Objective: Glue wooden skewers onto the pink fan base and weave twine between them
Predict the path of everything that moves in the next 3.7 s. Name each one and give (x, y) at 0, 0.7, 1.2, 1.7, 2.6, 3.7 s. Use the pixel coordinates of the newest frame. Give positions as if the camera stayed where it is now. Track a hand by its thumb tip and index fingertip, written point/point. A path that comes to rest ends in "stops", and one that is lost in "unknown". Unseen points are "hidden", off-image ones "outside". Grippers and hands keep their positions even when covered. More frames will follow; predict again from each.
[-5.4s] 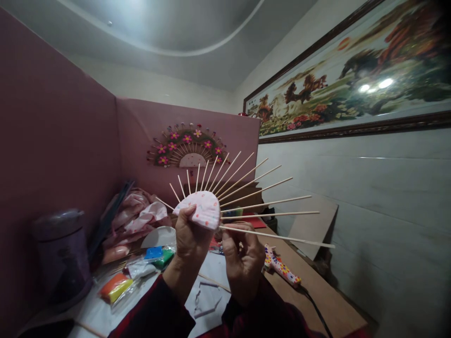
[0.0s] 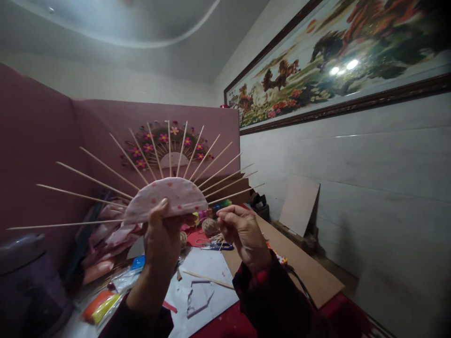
pink fan base with wooden skewers: (168, 199) (190, 208) (190, 209) (192, 212) (197, 215) (188, 209)
left hand: (170, 202)/(175, 199) (184, 210)/(188, 206) (185, 212)/(190, 205) (189, 212)/(194, 205) (194, 217)/(191, 213) (185, 209)/(191, 205)
right hand: (220, 214)/(221, 215) (218, 214)/(212, 216) (205, 241)/(208, 247) (205, 221)/(204, 219) (213, 222)/(213, 225) (199, 238)/(198, 253)

